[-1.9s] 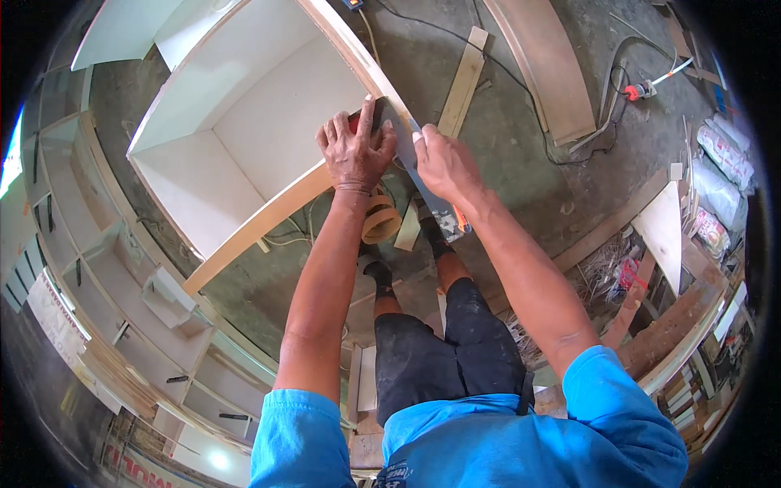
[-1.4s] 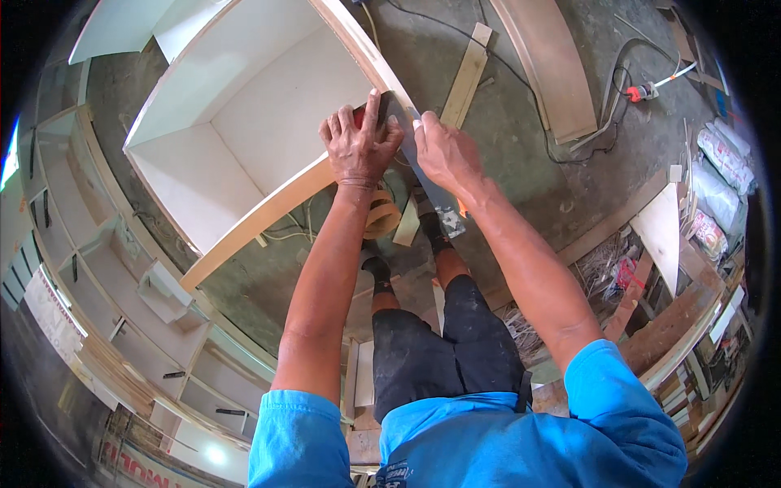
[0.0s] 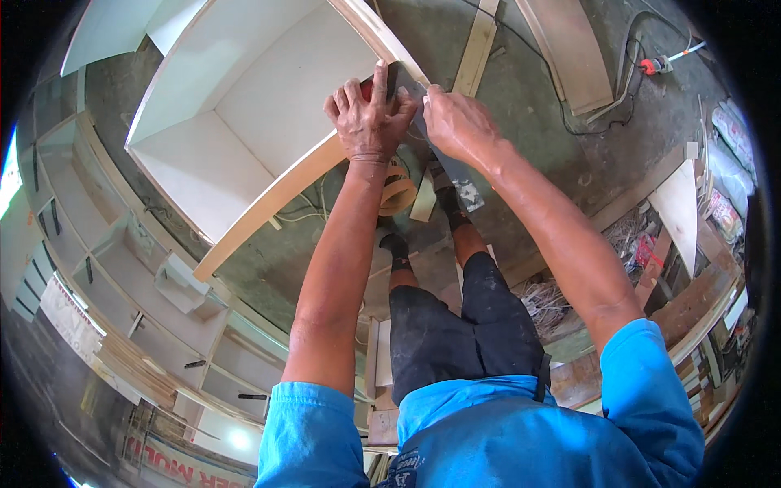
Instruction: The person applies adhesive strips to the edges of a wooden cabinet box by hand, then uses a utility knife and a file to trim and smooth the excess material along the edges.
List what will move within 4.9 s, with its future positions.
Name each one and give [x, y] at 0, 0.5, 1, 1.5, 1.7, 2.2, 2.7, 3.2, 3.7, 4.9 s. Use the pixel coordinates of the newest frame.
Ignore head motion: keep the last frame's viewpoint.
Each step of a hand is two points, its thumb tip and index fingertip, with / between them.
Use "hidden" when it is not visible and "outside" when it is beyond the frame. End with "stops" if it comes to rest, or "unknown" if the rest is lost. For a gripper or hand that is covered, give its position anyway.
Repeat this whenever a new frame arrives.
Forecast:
orange utility knife: [458, 134] [490, 190] [460, 144] [453, 132] [457, 136] [516, 216] [461, 145] [457, 146] [455, 147] [441, 148]
left hand: [400, 95]/[384, 64] [401, 96]/[384, 64] [397, 92]/[384, 62] [399, 92]/[385, 61] [399, 93]/[384, 62] [398, 94]/[384, 62] [398, 94]/[383, 63] [398, 93]/[384, 62] [398, 92]/[384, 61] [391, 94]/[362, 71]
right hand: [429, 104]/[438, 107] [469, 159]/[477, 160] [430, 101]/[440, 100] [428, 104]/[436, 101] [431, 109]/[440, 110] [480, 164]/[485, 164] [432, 102]/[442, 105] [427, 103]/[438, 100] [426, 103]/[437, 102] [421, 104]/[427, 113]

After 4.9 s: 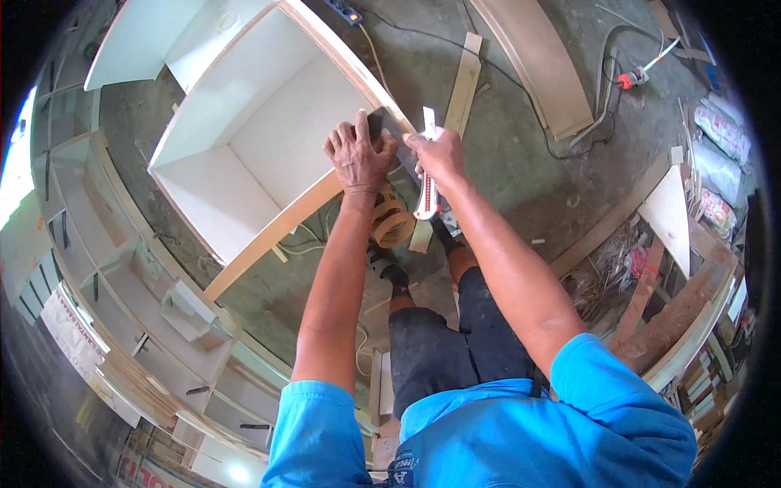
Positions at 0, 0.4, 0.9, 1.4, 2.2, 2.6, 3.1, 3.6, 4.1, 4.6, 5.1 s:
steel try square with red handle: [409, 161] [380, 165] [377, 311] [386, 307] [537, 347] [584, 368] [576, 415] [469, 336] [259, 327] [296, 335] [340, 348]
orange utility knife: [428, 177] [420, 165] [655, 151] [557, 348] [496, 388] [526, 392] [502, 419] [554, 363] [505, 291] [436, 168] [396, 175]
left hand: [386, 133]/[362, 114] [349, 152]/[328, 161] [311, 318]/[318, 326] [315, 307]/[320, 306] [494, 359]/[484, 369] [568, 365]/[558, 366] [574, 402]/[571, 397] [418, 366]/[419, 347] [268, 365]/[267, 354] [306, 375]/[308, 365] [353, 390]/[357, 382]
right hand: [410, 140]/[416, 148] [401, 131]/[414, 131] [656, 104]/[654, 116] [581, 324]/[574, 330] [511, 383]/[505, 376] [537, 390]/[535, 381] [512, 414]/[510, 408] [561, 356]/[550, 360] [504, 276]/[495, 281] [429, 151]/[427, 156] [395, 146]/[386, 148]

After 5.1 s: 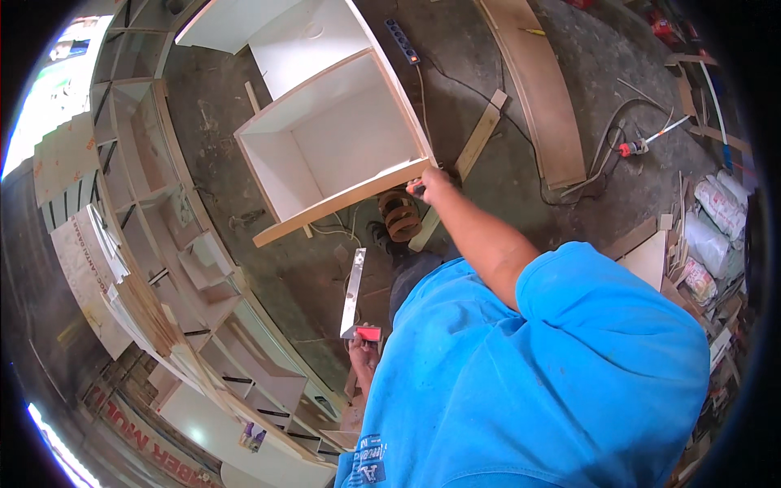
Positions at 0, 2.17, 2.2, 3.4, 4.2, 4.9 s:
steel try square with red handle: [351, 299] [371, 267] [372, 267] [465, 217] [441, 159] [437, 159]
orange utility knife: [419, 189] [432, 181] [443, 180] hidden [550, 123] [550, 123]
left hand: [353, 332]/[356, 328] [363, 306]/[364, 304] [363, 306]/[365, 304] [489, 209]/[479, 219] [447, 164]/[446, 153] [448, 164]/[451, 151]
right hand: [423, 171]/[417, 170] [447, 173]/[444, 175] [459, 170]/[456, 173] [484, 221]/[483, 223] [448, 170]/[449, 162] [449, 171]/[445, 161]

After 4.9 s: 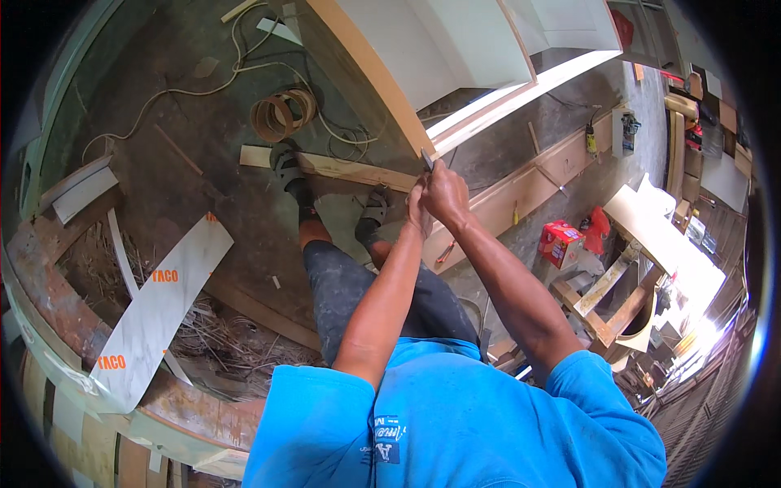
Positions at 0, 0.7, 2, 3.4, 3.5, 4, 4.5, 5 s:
steel try square with red handle: [428, 161] [425, 152] [407, 118] [372, 61] [377, 52] [362, 58] [359, 53] [351, 42]
thin curled edge banding offcut: hidden hidden [378, 126] [334, 71] [333, 73] [325, 53] [320, 69] [305, 50]
left hand: [421, 175]/[437, 175] [420, 165]/[436, 163] [404, 131]/[421, 125] [366, 73]/[388, 66] [362, 68]/[384, 60] outside/[291, 14] outside outside
right hand: [426, 183]/[436, 175] [421, 170]/[431, 164] [406, 137]/[418, 129] [373, 70]/[384, 68] [377, 61]/[390, 60] [368, 59]/[378, 58] [369, 65]/[375, 55] [359, 46]/[369, 43]

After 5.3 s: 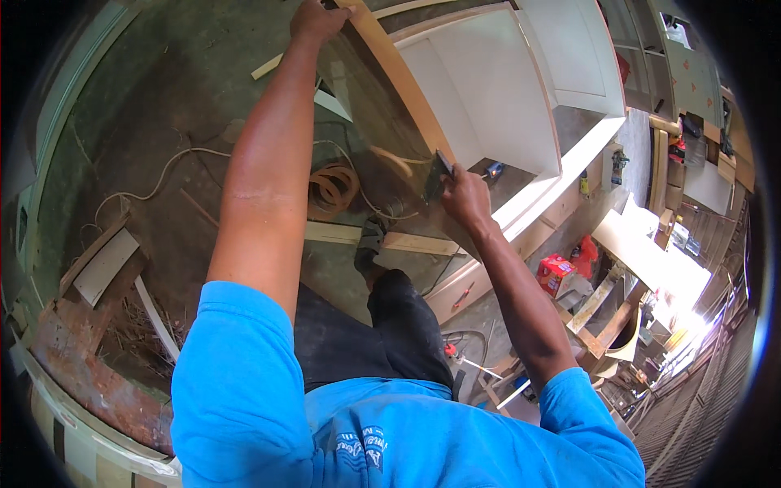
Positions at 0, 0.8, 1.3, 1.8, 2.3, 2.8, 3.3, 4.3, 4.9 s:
steel try square with red handle: [437, 174] [426, 143] [415, 115] [398, 95] [387, 90] [377, 66] [370, 47] [357, 36] [347, 31]
thin curled edge banding offcut: [393, 157] [371, 147] [367, 122] [362, 110] [340, 89] [318, 69] [297, 51] [291, 40] [269, 40]
left hand: [349, 9]/outside [348, 7]/outside [356, 13]/outside [358, 11]/outside [359, 14]/outside [362, 14]/outside [360, 16]/outside outside/[343, 4] outside/[344, 1]
right hand: [447, 183]/[452, 176] [436, 151]/[442, 147] [423, 125]/[428, 118] [406, 99]/[414, 97] [392, 77]/[404, 78] [384, 57]/[394, 58] [372, 40]/[387, 43] [362, 21]/[377, 25] [352, 7]/[368, 12]

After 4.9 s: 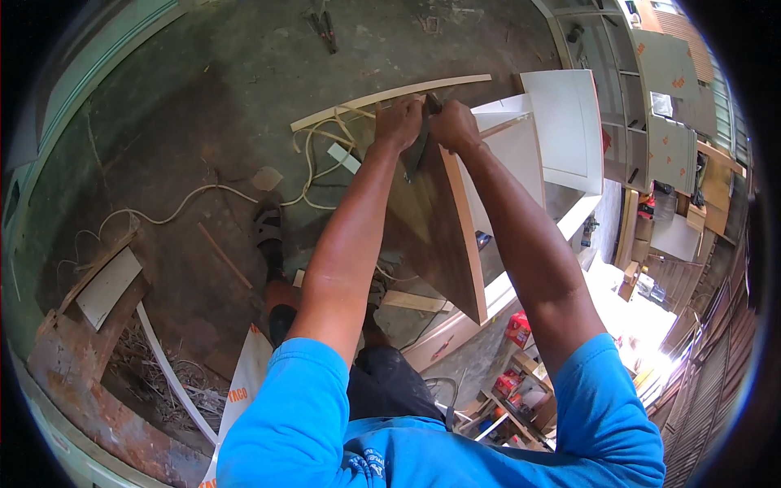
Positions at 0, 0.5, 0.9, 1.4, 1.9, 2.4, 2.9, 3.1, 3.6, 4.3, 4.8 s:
steel try square with red handle: [421, 134] [417, 138] [382, 217] [399, 243] [497, 333] [479, 368] [474, 341] [464, 323] [472, 315] [474, 336] [480, 319]
thin curled edge banding offcut: [345, 115] [360, 74] hidden hidden hidden hidden hidden hidden hidden hidden hidden
left hand: [420, 101]/[418, 99] [408, 106]/[406, 107] [346, 180]/[346, 195] [392, 252]/[395, 273] [471, 301]/[467, 280] [460, 289]/[467, 274] [441, 195]/[454, 180] [423, 130]/[430, 114] outside [414, 86]/[396, 83] [397, 99]/[378, 123]
right hand: [432, 115]/[441, 121] [417, 107]/[430, 110] [391, 249]/[397, 230] [436, 258]/[421, 253] [513, 313]/[498, 314] [487, 351]/[478, 355] [475, 312]/[468, 318] [466, 288]/[459, 299] [466, 271]/[461, 289] [466, 286]/[462, 307] [469, 279]/[465, 301]

